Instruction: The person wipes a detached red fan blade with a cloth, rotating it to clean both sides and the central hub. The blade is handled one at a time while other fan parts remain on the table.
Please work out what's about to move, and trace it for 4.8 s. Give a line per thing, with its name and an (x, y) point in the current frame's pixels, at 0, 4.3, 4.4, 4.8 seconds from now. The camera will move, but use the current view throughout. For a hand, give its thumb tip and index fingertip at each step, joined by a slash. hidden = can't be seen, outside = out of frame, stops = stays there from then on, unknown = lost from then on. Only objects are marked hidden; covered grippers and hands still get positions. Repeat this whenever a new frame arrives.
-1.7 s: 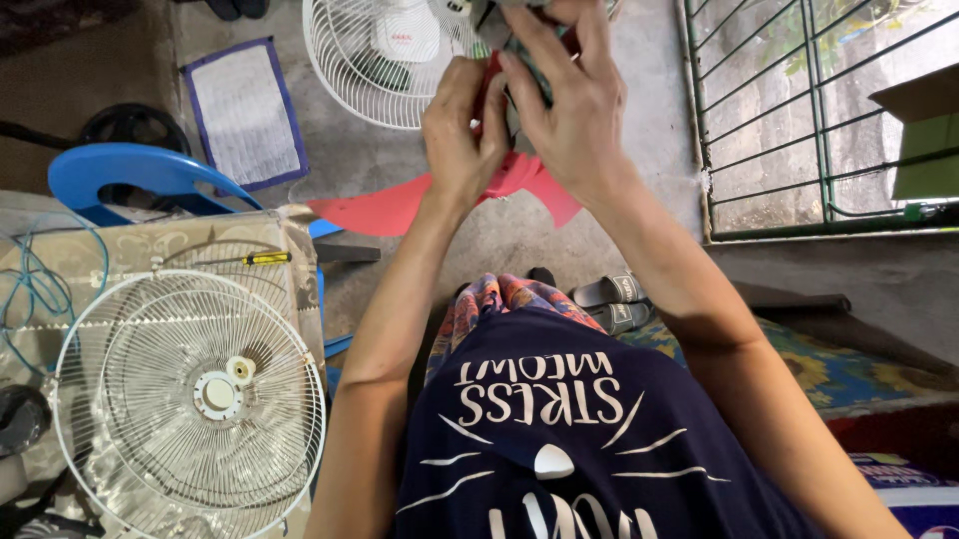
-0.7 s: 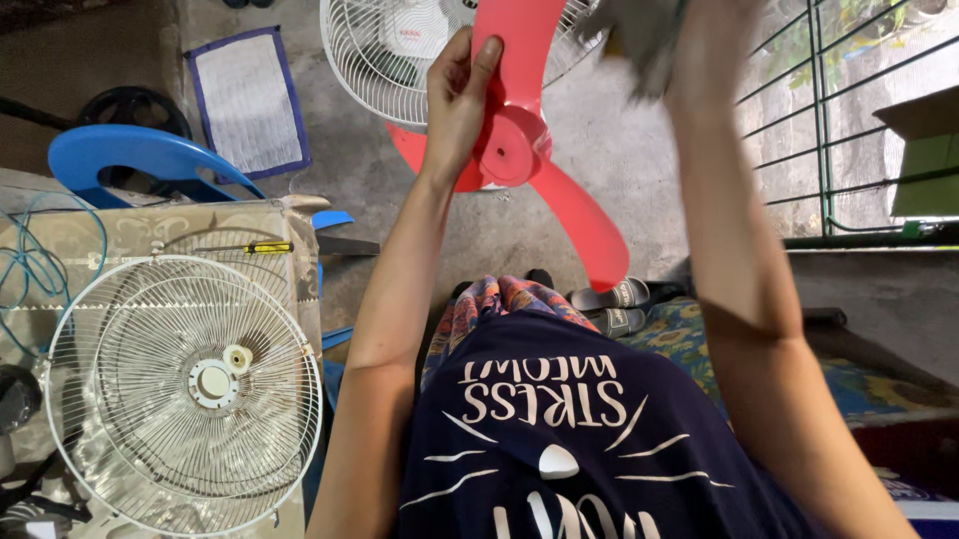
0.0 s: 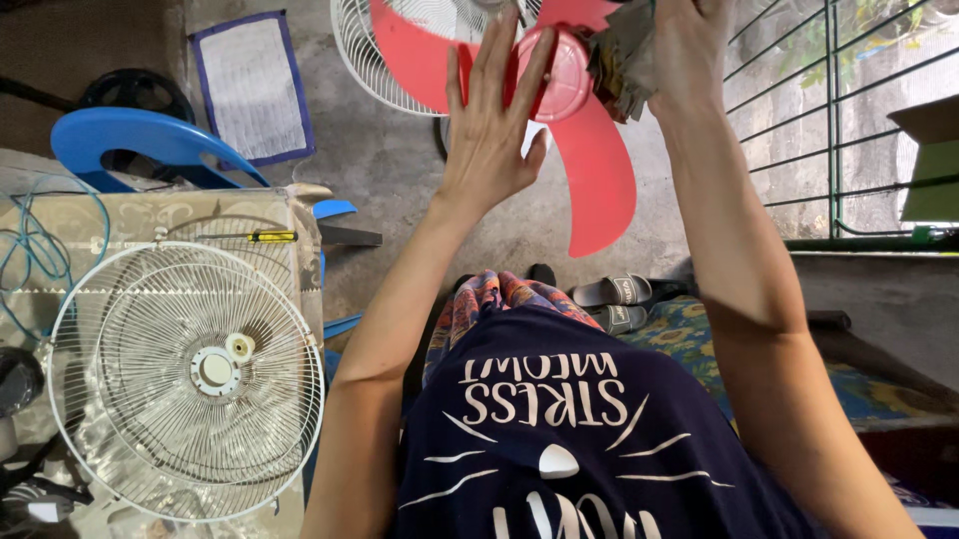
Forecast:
red three-bladed fan propeller: (554, 75) (496, 47) (498, 48) (498, 57)
left hand: (536, 135)/(542, 37) (475, 96)/(508, 52) (477, 97)/(515, 60) (476, 103)/(518, 48)

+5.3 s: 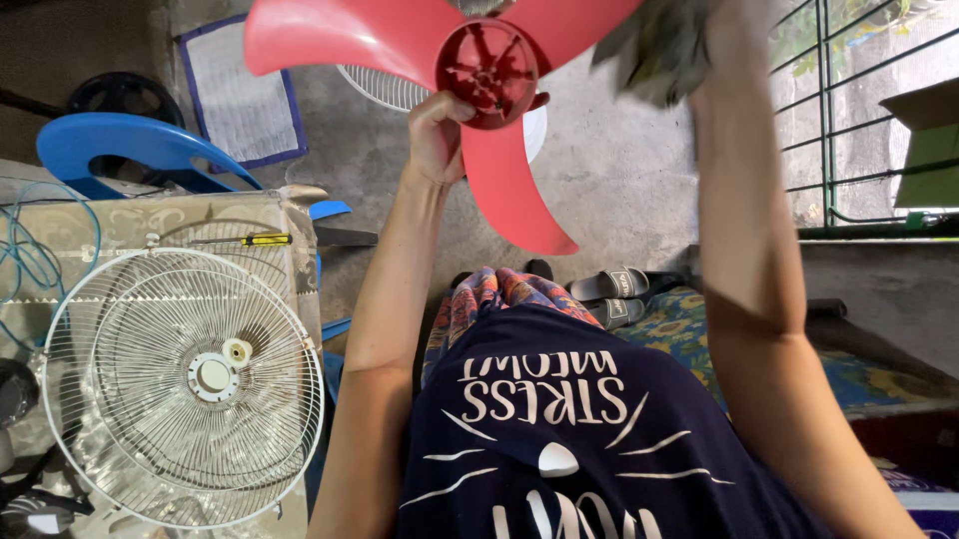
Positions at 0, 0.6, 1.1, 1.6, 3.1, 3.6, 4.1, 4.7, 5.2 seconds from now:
red three-bladed fan propeller: (487, 72) (510, 133) (530, 140) (463, 139) (445, 150) (422, 137) (432, 150) (426, 153) (482, 156)
gray-green patterned cloth: (612, 90) (613, 103) (653, 73) hidden (609, 65) (580, 97) (572, 95) (563, 93) (535, 43)
left hand: (463, 109)/(498, 77) (552, 43)/outside (551, 11)/(548, 18) (581, 48)/outside (576, 70)/(556, 11) (528, 31)/outside (536, 53)/(530, 8) (503, 31)/outside (476, 3)/(485, 17)

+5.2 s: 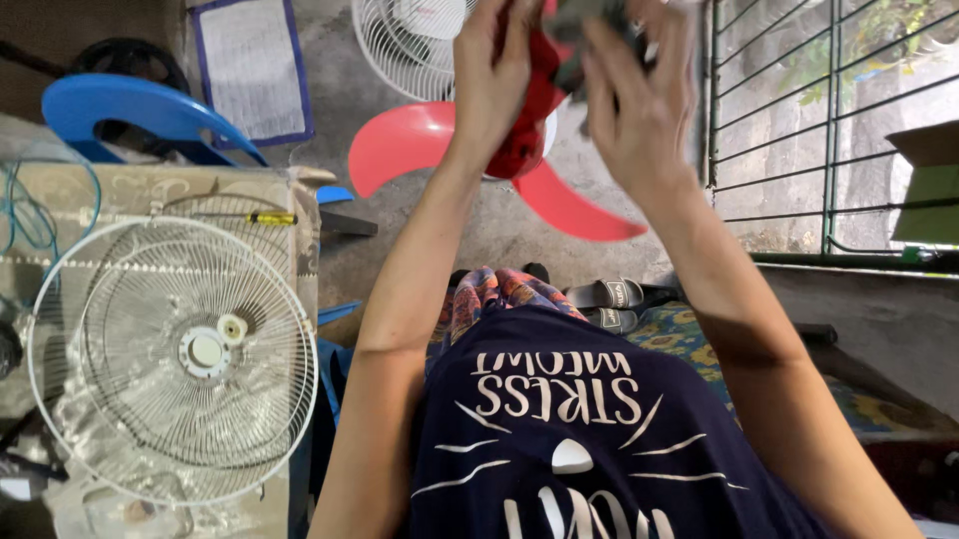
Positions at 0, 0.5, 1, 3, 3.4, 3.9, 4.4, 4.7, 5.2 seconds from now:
red three-bladed fan propeller: (514, 147) (521, 137) (516, 118) (550, 84) (553, 100) (587, 137) (569, 144) (577, 144) (583, 137)
gray-green patterned cloth: (584, 36) (574, 44) (535, 112) (661, 57) (612, 56) (605, 25) (537, 26) (555, 33) (555, 45)
left hand: outside/(534, 5) outside/(506, 26) (502, 0)/(505, 8) (601, 123)/(550, 20) (570, 118)/(523, 14) (578, 158)/(580, 78) (576, 156)/(575, 58) (577, 159)/(575, 59) (576, 154)/(581, 80)
right hand: (597, 63)/(592, 33) (592, 74)/(586, 42) (548, 122)/(548, 94) outside (634, 69)/(627, 25) outside/(609, 4) outside/(584, 13) outside/(590, 11) unknown

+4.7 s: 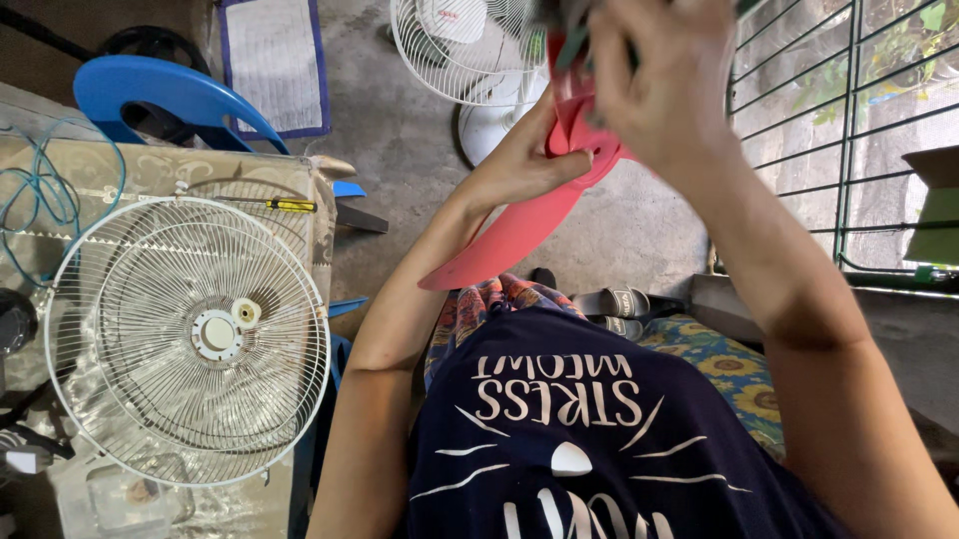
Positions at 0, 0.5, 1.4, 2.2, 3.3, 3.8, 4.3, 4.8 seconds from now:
red three-bladed fan propeller: (587, 145) (594, 138) (539, 108) (517, 53) (496, 40) outside (516, 46) (550, 63)
gray-green patterned cloth: (572, 33) (571, 45) (569, 65) (525, 123) (571, 179) (702, 50) outside outside
left hand: (587, 160)/(589, 61) (587, 155)/(595, 81) (558, 74)/(539, 13) (514, 29)/(506, 7) (463, 12)/outside (344, 57)/outside (519, 32)/outside (555, 65)/(544, 1)

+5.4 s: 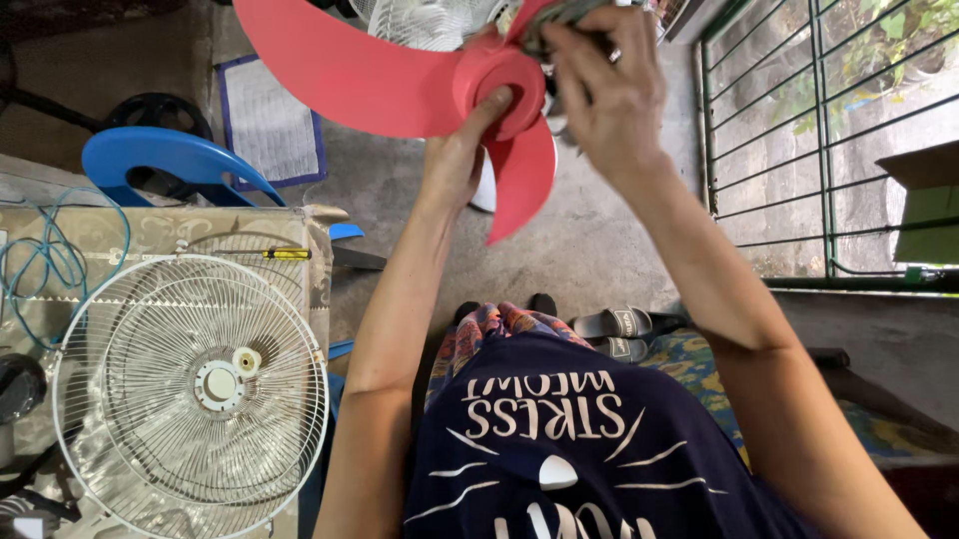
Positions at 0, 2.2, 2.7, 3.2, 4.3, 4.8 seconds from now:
red three-bladed fan propeller: (501, 93) (492, 115) (498, 115) (478, 116) (513, 127) (524, 172)
gray-green patterned cloth: (557, 37) (608, 8) (611, 24) (643, 34) (582, 92) (581, 122)
left hand: (506, 91)/(496, 49) (494, 123)/(472, 79) (500, 121)/(476, 71) (477, 115)/(457, 77) (501, 136)/(508, 121) (515, 74)/(483, 38)
right hand: (577, 47)/(563, 15) outside outside outside (588, 27)/(588, 23) (556, 79)/(551, 61)

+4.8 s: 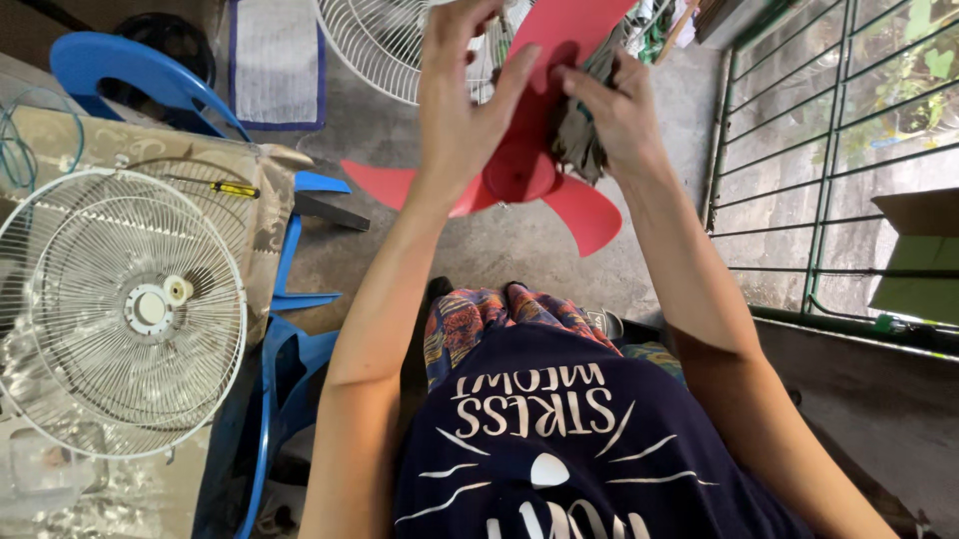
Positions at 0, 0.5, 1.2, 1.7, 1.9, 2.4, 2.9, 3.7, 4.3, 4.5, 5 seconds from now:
red three-bladed fan propeller: (518, 165) (519, 145) (521, 181) (527, 179) (515, 175) (511, 177) (512, 179) (496, 165) (503, 97) (502, 99) (515, 128)
gray-green patterned cloth: (584, 123) (641, 76) (548, 62) (554, 65) (560, 55) (571, 60) (538, 37) (572, 109) (590, 88) (593, 90) (537, 63)
left hand: (525, 61)/(498, 16) (518, 54)/(510, 45) (510, 79)/(512, 44) (497, 76)/(498, 46) (493, 78)/(494, 49) (479, 74)/(478, 52) (489, 80)/(493, 46) (501, 54)/(485, 12) (535, 121)/(469, 57) (516, 120)/(469, 46) (526, 131)/(520, 52)
right hand: (566, 74)/(564, 53) (711, 7)/outside (578, 77)/(585, 23) (581, 72)/(583, 21) (581, 62)/(581, 9) outside (553, 40)/outside (587, 18)/(586, 19) (648, 14)/outside (653, 12)/outside (545, 92)/(565, 39)

